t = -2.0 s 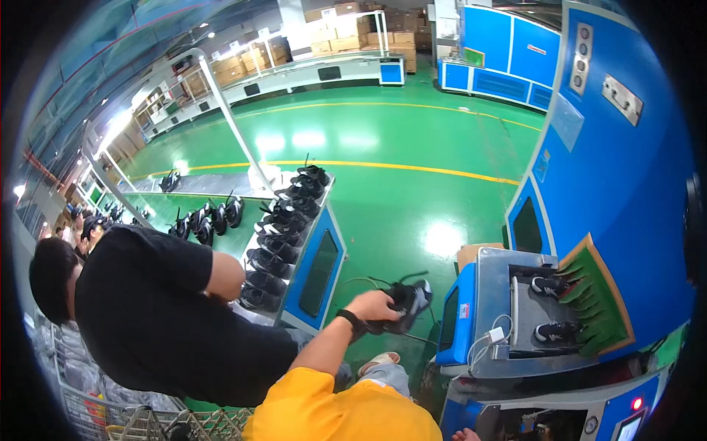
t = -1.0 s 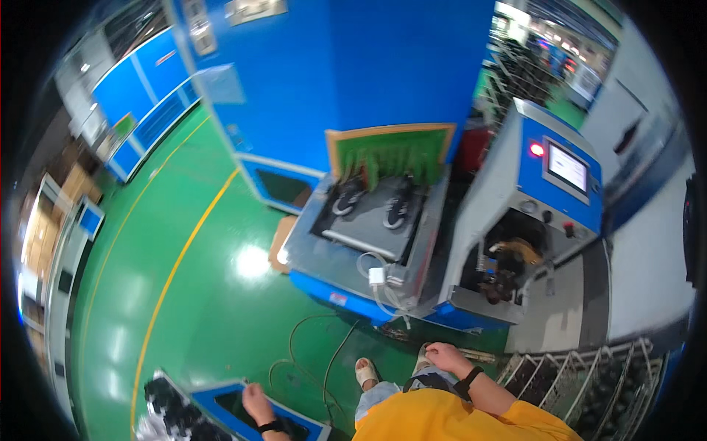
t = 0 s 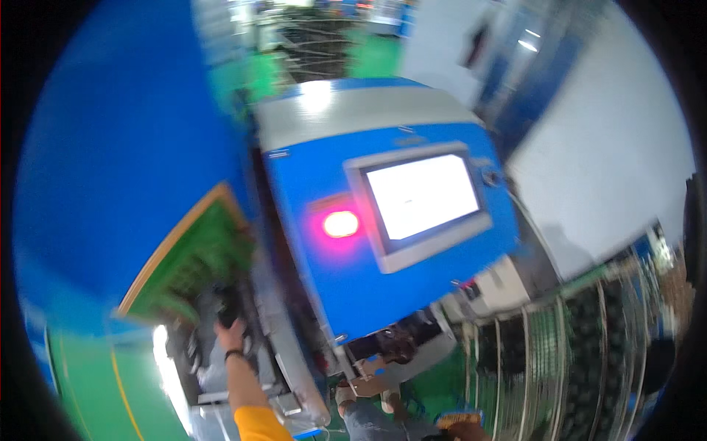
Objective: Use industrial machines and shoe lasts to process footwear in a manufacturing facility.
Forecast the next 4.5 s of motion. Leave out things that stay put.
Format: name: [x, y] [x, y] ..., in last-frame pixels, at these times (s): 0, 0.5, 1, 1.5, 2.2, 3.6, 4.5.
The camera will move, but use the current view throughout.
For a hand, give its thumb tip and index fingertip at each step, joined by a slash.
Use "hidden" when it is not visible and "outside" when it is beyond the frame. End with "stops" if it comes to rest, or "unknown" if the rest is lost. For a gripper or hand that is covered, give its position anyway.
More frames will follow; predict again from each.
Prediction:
black and white sneaker: [226, 304] [279, 334] [408, 382] [480, 384] [427, 343] [435, 417] [419, 393]
green shoe last: hidden hidden hidden [441, 374] hidden [416, 351] [520, 346]
left hand: [241, 319]/[223, 316] [255, 340]/[247, 327] [374, 393]/[374, 373] [448, 394]/[443, 402] [371, 409]/[376, 413] [421, 386]/[438, 393] [399, 398]/[393, 401]
right hand: [455, 428]/[453, 425] [405, 402]/[403, 396] [419, 428]/[443, 352] [485, 373]/[462, 359] [416, 352]/[418, 306] [440, 425]/[440, 397] [519, 343]/[527, 342]

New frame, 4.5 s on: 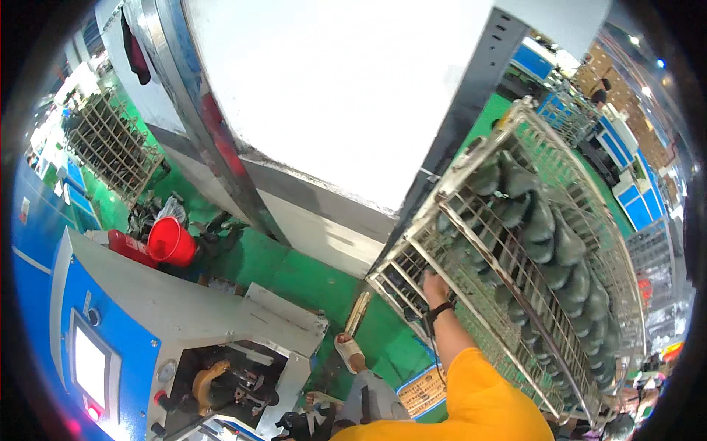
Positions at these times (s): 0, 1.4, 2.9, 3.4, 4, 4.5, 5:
black and white sneaker: [306, 424] hidden outside stops
black and white sneaker: hidden outside [266, 434] [237, 405] [236, 406] outside [291, 439]
green shoe last: hidden hidden hidden hidden hidden [256, 417] [317, 376]
left hand: [288, 438]/[294, 437] outside outside [268, 430]/[276, 432] [267, 433]/[277, 434] [293, 440]/[311, 435] [266, 437]/[277, 432]
right hand: [425, 278]/[438, 267] [313, 421]/[314, 409] [275, 423]/[264, 381] [248, 405]/[216, 378] [244, 407]/[221, 382] outside/[297, 425] [339, 399]/[332, 374]

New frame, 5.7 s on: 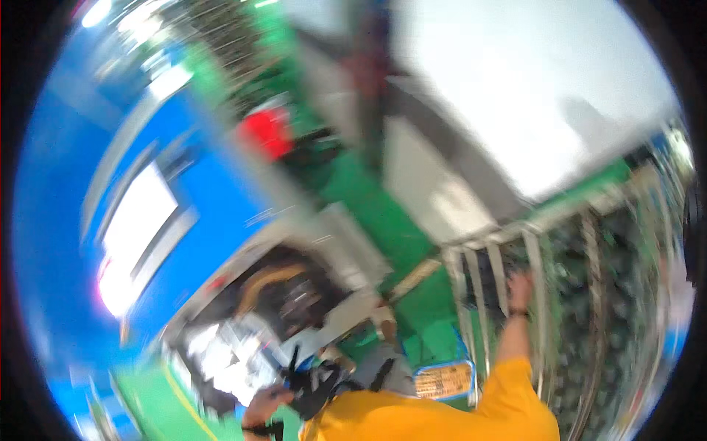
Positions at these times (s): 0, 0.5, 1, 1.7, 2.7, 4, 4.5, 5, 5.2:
black and white sneaker: [215, 399] [215, 399] outside outside hidden hidden hidden hidden hidden
black and white sneaker: [313, 388] [216, 392] outside outside hidden hidden hidden hidden hidden
black and white sneaker: [185, 286] [185, 286] [185, 286] [185, 286] hidden [193, 372] [314, 372] [320, 388] [332, 380]
green shoe last: hidden hidden hidden hidden hidden hidden [282, 346] [300, 345] hidden
left hand: [288, 396]/[289, 395] [234, 413]/[230, 410] outside outside [223, 311]/[224, 308] [196, 358]/[199, 343] [300, 365]/[301, 352] [288, 371]/[303, 375] [292, 379]/[303, 385]
right hand: [508, 283]/[511, 271] [390, 302]/[390, 296] [290, 369]/[291, 358] [290, 364]/[289, 355] [180, 337]/[162, 303] outside/[171, 393] [312, 396]/[323, 329] [351, 363]/[322, 351] [346, 359]/[338, 331]

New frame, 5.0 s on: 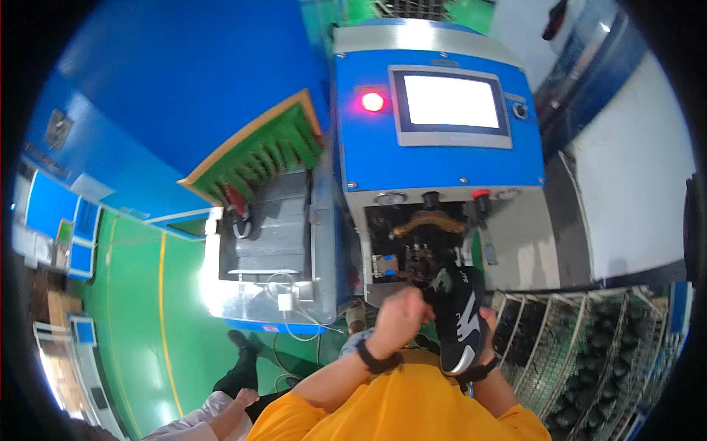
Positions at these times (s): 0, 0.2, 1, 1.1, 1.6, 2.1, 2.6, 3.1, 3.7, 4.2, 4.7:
black and white sneaker: [458, 318] [456, 320] [437, 265] [433, 268] [435, 257] [428, 244] [402, 344] [373, 318] [398, 334] [312, 309] [235, 288]
green shoe last: [441, 280] hidden hidden hidden hidden hidden [423, 280] [425, 283] [539, 335] hidden hidden
left hand: [421, 296]/[421, 309] [403, 310]/[399, 322] [371, 310]/[375, 316] [368, 306]/[373, 312] [391, 301]/[395, 310] [465, 260]/[459, 245] [397, 314]/[406, 330] [363, 304]/[365, 309] [393, 338]/[386, 323] [275, 336]/[274, 323] [247, 308]/[236, 297]
right hand: [485, 309]/[454, 293] [473, 308]/[462, 288] [424, 256]/[451, 222] [425, 258]/[454, 225] [426, 264]/[465, 237] [419, 284]/[443, 268] [399, 363]/[420, 329] [418, 303]/[437, 283] [537, 345]/[538, 355] [513, 330]/[515, 328] [402, 304]/[405, 296]

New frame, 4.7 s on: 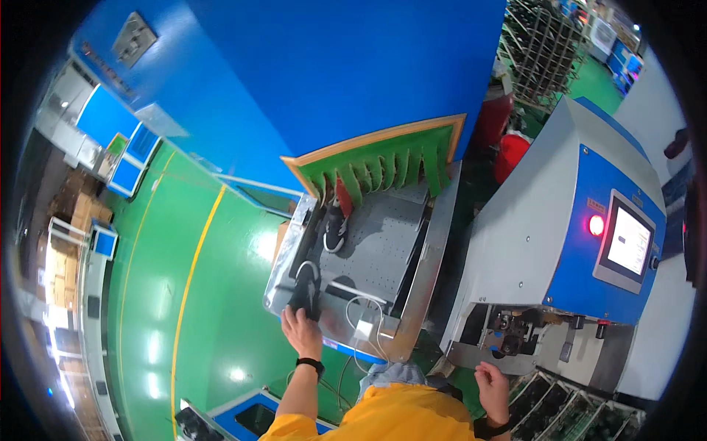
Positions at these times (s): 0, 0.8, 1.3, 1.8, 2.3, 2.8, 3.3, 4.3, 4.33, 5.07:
black and white sneaker: [304, 295] [300, 298] [300, 298] [300, 298] [300, 298] [300, 298] [300, 298] [300, 298] [300, 298] [286, 301]
black and white sneaker: [335, 226] [411, 279] [494, 399] [536, 372] [525, 349] [524, 370] [459, 412] [472, 409] [462, 409] [296, 316]
green shoe last: hidden [383, 271] hidden hidden hidden hidden [509, 352] hidden hidden hidden
left hand: [310, 320]/[301, 306] [397, 304]/[399, 279] [471, 401]/[469, 401] [476, 372]/[475, 377] [479, 356]/[480, 361] [493, 370]/[489, 374] [459, 395]/[460, 393] [440, 410]/[437, 399] [436, 410]/[435, 398] [308, 332]/[299, 333]
right hand: [479, 372]/[482, 364] [422, 349]/[463, 306] [505, 389]/[483, 386] [524, 368]/[554, 341] [521, 340]/[548, 314] [508, 379]/[540, 365] [498, 373]/[501, 360] outside outside [473, 385]/[476, 379]

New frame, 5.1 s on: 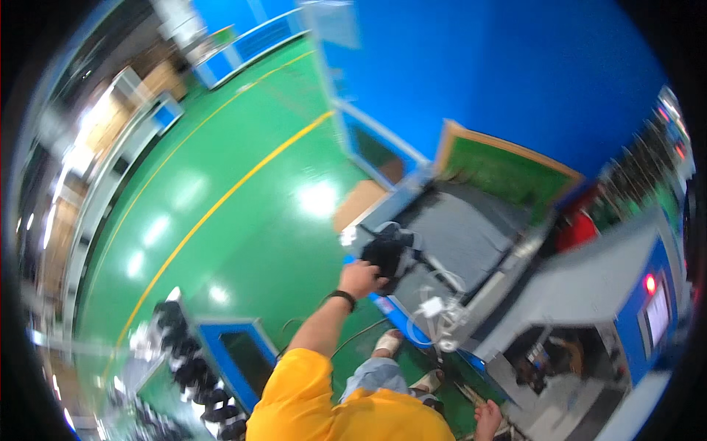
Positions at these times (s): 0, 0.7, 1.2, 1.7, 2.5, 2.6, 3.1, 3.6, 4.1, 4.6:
black and white sneaker: [381, 243] [152, 380] hidden hidden hidden hidden hidden hidden hidden hidden
black and white sneaker: [390, 260] [164, 376] hidden hidden hidden hidden hidden hidden hidden hidden
left hand: [387, 281]/[375, 278] [171, 400]/[163, 402] [220, 372]/[226, 371] [390, 355]/[386, 355] [478, 403]/[476, 396] [487, 413]/[487, 406] outside outside outside outside
right hand: [487, 404]/[488, 402] [452, 336]/[453, 329] [454, 363]/[454, 360] [439, 432]/[435, 433] outside outside outside outside outside outside

